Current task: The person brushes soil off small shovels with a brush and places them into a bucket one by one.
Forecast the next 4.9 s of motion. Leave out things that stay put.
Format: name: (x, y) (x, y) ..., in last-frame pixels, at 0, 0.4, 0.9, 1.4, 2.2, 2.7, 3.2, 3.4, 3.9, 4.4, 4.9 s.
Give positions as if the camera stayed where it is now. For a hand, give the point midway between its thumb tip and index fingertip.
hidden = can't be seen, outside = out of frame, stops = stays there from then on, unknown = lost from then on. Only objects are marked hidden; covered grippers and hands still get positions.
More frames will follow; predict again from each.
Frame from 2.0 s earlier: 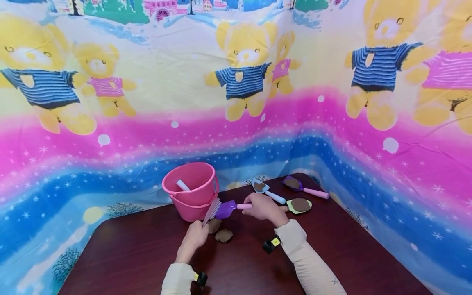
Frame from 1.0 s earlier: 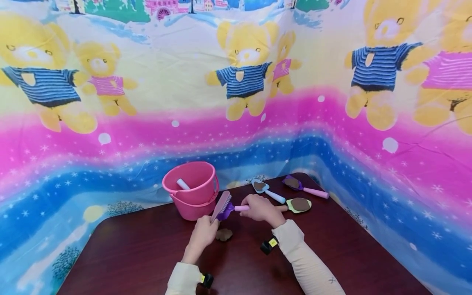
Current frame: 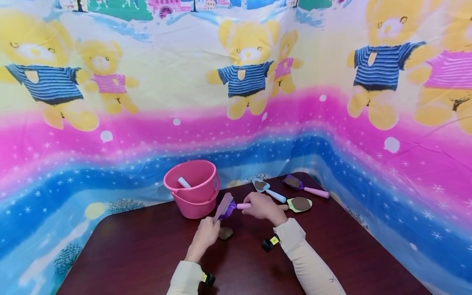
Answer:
pink cleaning brush: (222, 207) (217, 209) (211, 209) (211, 207) (228, 205) (229, 206) (220, 208) (218, 208) (214, 206) (224, 203) (228, 205)
left hand: (218, 226) (214, 228) (207, 227) (208, 225) (223, 224) (223, 226) (218, 227) (215, 228) (210, 227) (220, 224) (223, 225)

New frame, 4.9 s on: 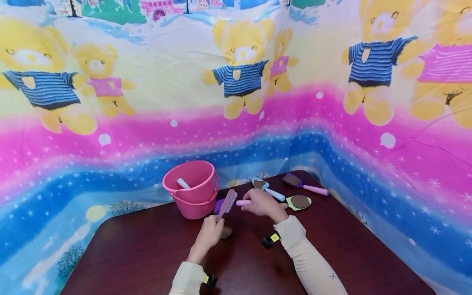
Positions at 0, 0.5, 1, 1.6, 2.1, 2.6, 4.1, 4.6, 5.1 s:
pink cleaning brush: (226, 204) (221, 206) (218, 207) (213, 207) (215, 205) (225, 204) (213, 210) (215, 213) (218, 212)
purple shovel with pink handle: (235, 203) (235, 202) (238, 202) (239, 199) (239, 201) (236, 205) (241, 198) (240, 194) (227, 187)
left hand: (222, 224) (221, 223) (216, 227) (210, 227) (210, 224) (220, 224) (209, 230) (211, 230) (213, 229)
right hand: (245, 210) (246, 210) (248, 208) (249, 205) (249, 207) (246, 211) (251, 204) (250, 200) (237, 191)

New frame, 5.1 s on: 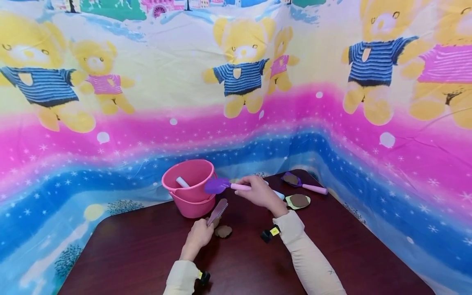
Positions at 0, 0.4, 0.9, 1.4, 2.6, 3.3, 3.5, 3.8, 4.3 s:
purple shovel with pink handle: (227, 186) (214, 172) (205, 174) (204, 175) (207, 172) (182, 181) stops
light blue shovel: (279, 195) (279, 195) (279, 195) (279, 195) (279, 195) (279, 195) (261, 183) stops
right hand: (237, 190) (222, 176) (210, 170) (204, 174) (208, 160) (259, 179) (270, 188) (274, 198) (272, 195)

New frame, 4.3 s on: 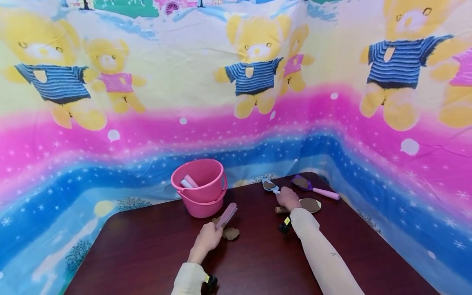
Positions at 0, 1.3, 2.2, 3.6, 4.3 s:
pink cleaning brush: (226, 216) (226, 210) (226, 205) (237, 206) (235, 206)
light blue shovel: (276, 190) (265, 203) (249, 212) (250, 216) (248, 217)
brown soil clump: (268, 185) (248, 188) (237, 203) (228, 205) (227, 206)
left hand: (222, 233) (222, 228) (223, 225) (237, 222) (235, 223)
right hand: (281, 198) (265, 198) (256, 206) (251, 210) (252, 210)

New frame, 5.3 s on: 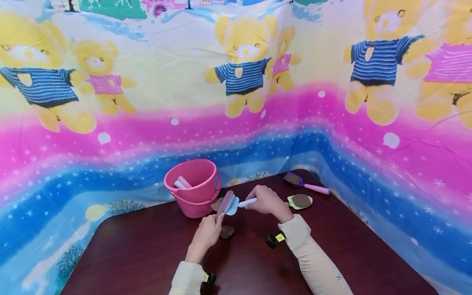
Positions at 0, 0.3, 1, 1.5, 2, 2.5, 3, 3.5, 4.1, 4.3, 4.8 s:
brown soil clump: (217, 205) (216, 205) (227, 215) (236, 222) stops
left hand: (224, 222) (222, 221) (216, 221) (218, 222) (227, 224) (230, 225) (223, 224) (214, 225) (220, 225) (223, 226) (226, 227)

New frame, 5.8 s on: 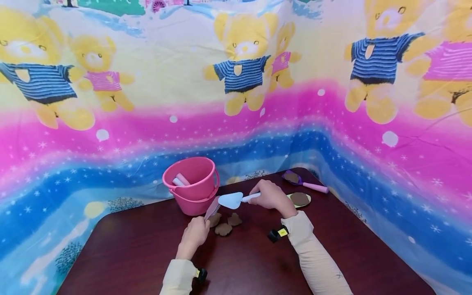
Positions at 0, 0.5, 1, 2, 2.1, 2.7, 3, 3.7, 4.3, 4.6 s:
pink cleaning brush: (212, 209) (214, 208) (213, 207) (212, 204) (214, 202) (219, 200) (221, 200) (222, 200) (219, 201) (217, 201)
light blue shovel: (241, 199) (245, 193) (245, 186) (245, 193) (243, 195) (237, 198) (234, 201) (232, 202) (234, 201) (235, 199)
left hand: (209, 226) (210, 226) (208, 226) (207, 223) (209, 222) (215, 220) (219, 219) (219, 220) (217, 221) (213, 221)
right hand: (252, 202) (258, 199) (258, 192) (255, 202) (254, 203) (248, 206) (243, 208) (241, 209) (243, 207) (245, 205)

